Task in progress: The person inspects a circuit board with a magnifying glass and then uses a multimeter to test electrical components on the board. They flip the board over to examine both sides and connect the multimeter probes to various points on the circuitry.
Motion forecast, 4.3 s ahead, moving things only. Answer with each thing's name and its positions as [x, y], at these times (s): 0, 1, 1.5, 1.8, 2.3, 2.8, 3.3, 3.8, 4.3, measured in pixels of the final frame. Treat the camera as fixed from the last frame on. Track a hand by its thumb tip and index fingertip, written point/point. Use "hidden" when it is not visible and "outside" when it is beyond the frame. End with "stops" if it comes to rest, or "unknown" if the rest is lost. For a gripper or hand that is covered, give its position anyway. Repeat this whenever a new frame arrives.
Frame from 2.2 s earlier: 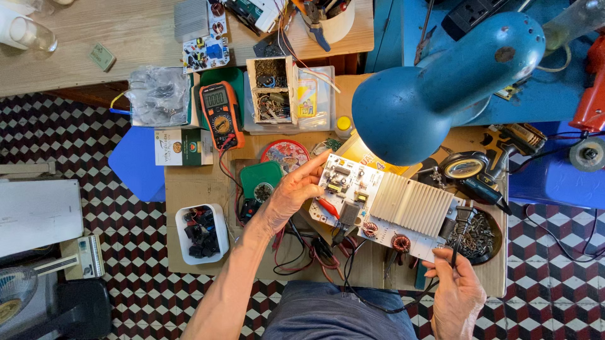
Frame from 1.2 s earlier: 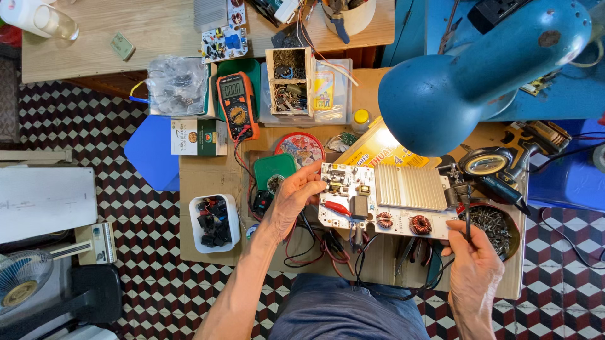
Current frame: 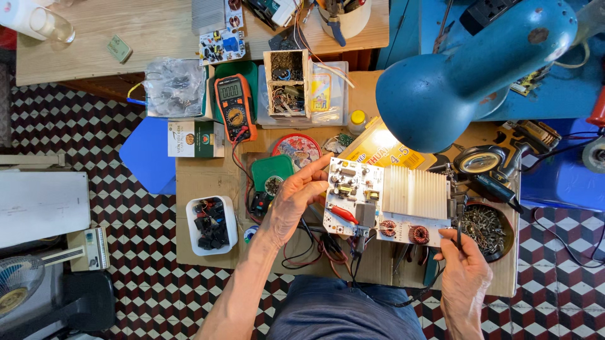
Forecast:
circuit board with heatsink: [389, 202] [392, 202] [399, 204] [401, 206] [419, 208] [431, 221] [439, 231] [441, 243] [457, 263]
black power cord with plug: [460, 204] [467, 214] [468, 227] [468, 229] [468, 236] [458, 243] hidden hidden hidden
left hand: [325, 182]/[331, 156] [329, 188]/[338, 158] [332, 193]/[342, 164] [338, 198]/[351, 167] [382, 196]/[391, 160] [416, 213]/[411, 171] [432, 244]/[429, 192] [436, 265]/[437, 220] [434, 263]/[438, 245]
right hand: [444, 243]/[443, 231] [441, 239]/[448, 235] [444, 241]/[451, 237] [445, 242]/[451, 236] [452, 247]/[455, 243] [453, 253]/[446, 247] [441, 244]/[441, 238] [444, 253]/[440, 240] [455, 255]/[450, 248]

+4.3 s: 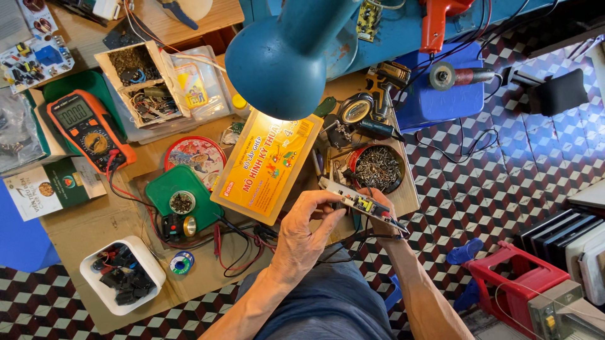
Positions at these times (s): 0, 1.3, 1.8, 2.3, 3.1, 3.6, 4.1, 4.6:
circuit board with heatsink: [363, 204] [360, 203] [360, 205] [335, 211] [276, 177] [281, 177] [282, 177] [276, 175]
black power cord with plug: hidden hidden hidden [379, 185] [350, 160] [356, 159] [360, 150] [350, 155]
left hand: [341, 214]/[337, 198] [344, 220]/[341, 211] [344, 223]/[340, 213] [295, 222]/[290, 199] [203, 170]/[205, 152] [205, 166]/[208, 148] [210, 160]/[207, 142] [213, 150]/[199, 131]
right hand: [363, 198]/[358, 194] [378, 202]/[357, 190] [364, 192]/[355, 190] [377, 203]/[367, 201] [353, 188]/[346, 181] [360, 190]/[354, 184] [365, 195]/[358, 185] [355, 202]/[348, 188]

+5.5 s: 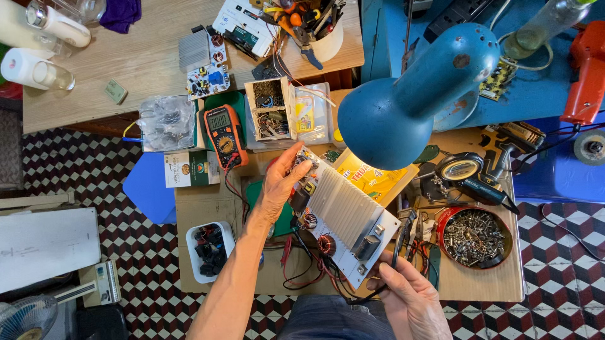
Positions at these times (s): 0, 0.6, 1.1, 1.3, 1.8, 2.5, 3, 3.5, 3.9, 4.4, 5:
circuit board with heatsink: [342, 213] [342, 212] [341, 210] [348, 212] [349, 214] [343, 214] [351, 214] [371, 218] [402, 243] [451, 262] [448, 263]
black power cord with plug: [406, 227] [409, 215] [409, 207] [418, 212] [425, 214] [417, 209] [421, 234] [441, 249] [493, 266] [543, 310] [545, 308]
left hand: [307, 164]/[303, 144] [310, 164]/[304, 150] [306, 165]/[300, 153] [293, 160]/[298, 152] [293, 169]/[299, 156] [294, 169]/[296, 159] [305, 181]/[285, 151] [331, 175]/[307, 150] [355, 196]/[343, 171] [406, 237]/[376, 191] [412, 233]/[381, 184]
right hand: [390, 267]/[377, 254] [393, 259]/[379, 242] [394, 253]/[383, 237] [409, 254]/[399, 237] [411, 258]/[401, 239] [403, 260]/[393, 239] [418, 265]/[408, 252] [438, 267]/[429, 255] [486, 291]/[475, 277] [540, 333]/[520, 314] [540, 328]/[518, 313]

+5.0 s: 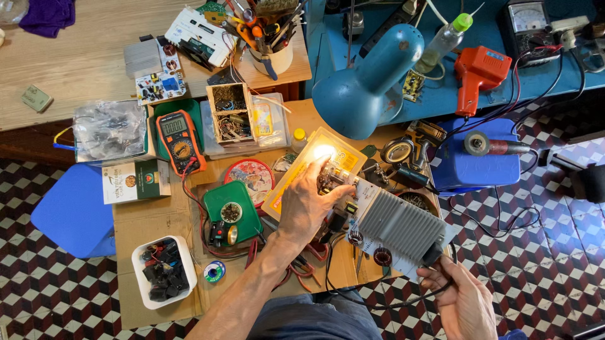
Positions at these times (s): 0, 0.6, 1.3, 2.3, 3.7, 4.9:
circuit board with heatsink: [383, 219] [365, 218] [325, 205] [314, 200] [317, 198] [335, 181]
black power cord with plug: [452, 246] [452, 221] [353, 222] [332, 219] [369, 214] [377, 206]
left hand: [354, 189]/[326, 156] [319, 196]/[303, 159] [283, 194]/[271, 167] [282, 193]/[277, 178] [284, 187]/[283, 176] [304, 149]/[309, 134]
right hand: [451, 260]/[437, 257] [438, 262]/[429, 252] [360, 256]/[361, 247] [339, 251]/[337, 240] [377, 236]/[368, 231] [387, 234]/[374, 231]

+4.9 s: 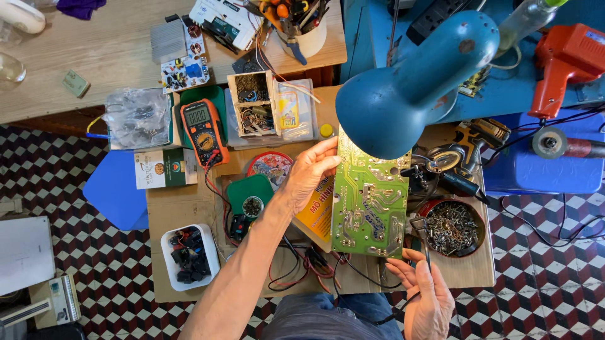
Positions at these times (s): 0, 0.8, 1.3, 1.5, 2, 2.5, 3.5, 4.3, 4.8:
circuit board with heatsink: [372, 194] [375, 190] [373, 191] [370, 193] [365, 194] [354, 194] [342, 204] stops
black magnifying glass: [444, 160] [444, 160] [444, 160] [444, 160] [444, 160] [444, 160] [442, 165] [449, 166] [359, 233]
black power cord with plug: [420, 226] [412, 224] [412, 226] [409, 227] [406, 225] [398, 226] hidden hidden hidden
left hand: [339, 157]/[346, 136] [349, 156]/[356, 135] [348, 161]/[354, 136] [347, 161]/[352, 135] [344, 163]/[352, 135] [325, 169]/[327, 143] [310, 186]/[308, 164] [312, 186]/[316, 173] [307, 186]/[312, 170]
right hand: [428, 263]/[412, 253] [417, 261]/[403, 250] [416, 261]/[402, 251] [417, 261]/[402, 249] [416, 259]/[400, 249] [405, 259]/[393, 250] [451, 190]/[461, 182] [456, 199]/[456, 203] [394, 268]/[397, 253]

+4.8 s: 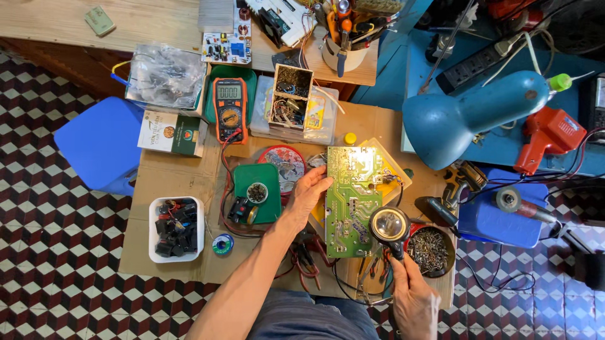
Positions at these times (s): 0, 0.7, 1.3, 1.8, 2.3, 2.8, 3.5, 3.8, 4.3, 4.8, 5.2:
black magnifying glass: [389, 225] [385, 221] [318, 206] [319, 210] [315, 210] [387, 189] [348, 186] stops
right hand: [397, 266]/[399, 253] [381, 263]/[384, 251] [323, 248]/[318, 270] [321, 254]/[325, 280] [313, 243]/[318, 259] [384, 238]/[377, 232] [352, 237]/[353, 215] stops

